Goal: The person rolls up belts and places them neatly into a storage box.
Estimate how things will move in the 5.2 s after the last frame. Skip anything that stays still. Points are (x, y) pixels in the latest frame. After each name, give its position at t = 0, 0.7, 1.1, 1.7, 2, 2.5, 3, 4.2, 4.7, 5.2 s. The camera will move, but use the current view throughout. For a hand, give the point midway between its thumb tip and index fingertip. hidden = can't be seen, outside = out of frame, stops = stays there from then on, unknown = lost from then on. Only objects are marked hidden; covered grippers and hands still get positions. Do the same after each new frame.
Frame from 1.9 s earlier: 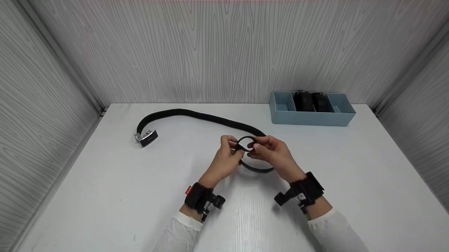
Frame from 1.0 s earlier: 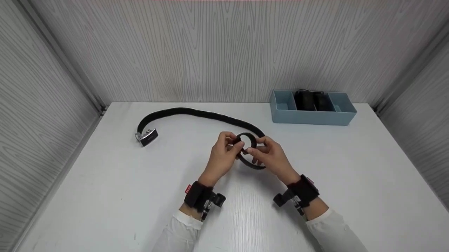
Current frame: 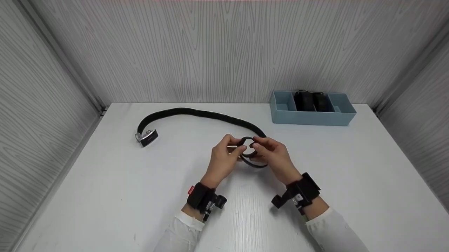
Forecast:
black belt with silver buckle: (234, 121) (233, 121) (233, 124) (236, 125) (236, 126) (234, 128) (235, 129) (235, 133) stops

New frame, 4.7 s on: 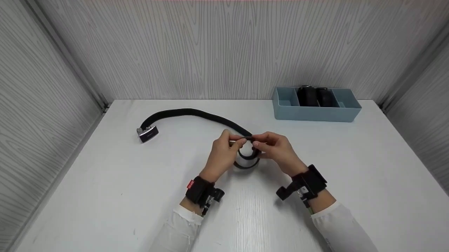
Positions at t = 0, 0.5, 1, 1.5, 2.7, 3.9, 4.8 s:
black belt with silver buckle: (236, 128) (237, 128) (239, 129) (241, 129) (242, 131) (242, 134) (244, 136)

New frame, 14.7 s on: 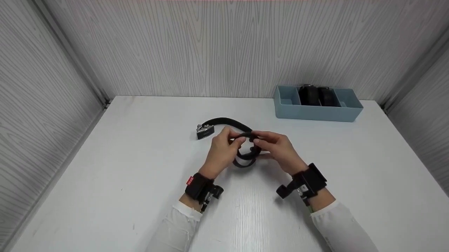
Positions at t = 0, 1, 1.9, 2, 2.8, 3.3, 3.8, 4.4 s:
left hand: (240, 135) (241, 136) (241, 138) (241, 137) (237, 139) (230, 138) (231, 139) (227, 130)
right hand: (250, 133) (249, 135) (248, 138) (248, 137) (247, 139) (248, 137) (243, 138) (243, 130)

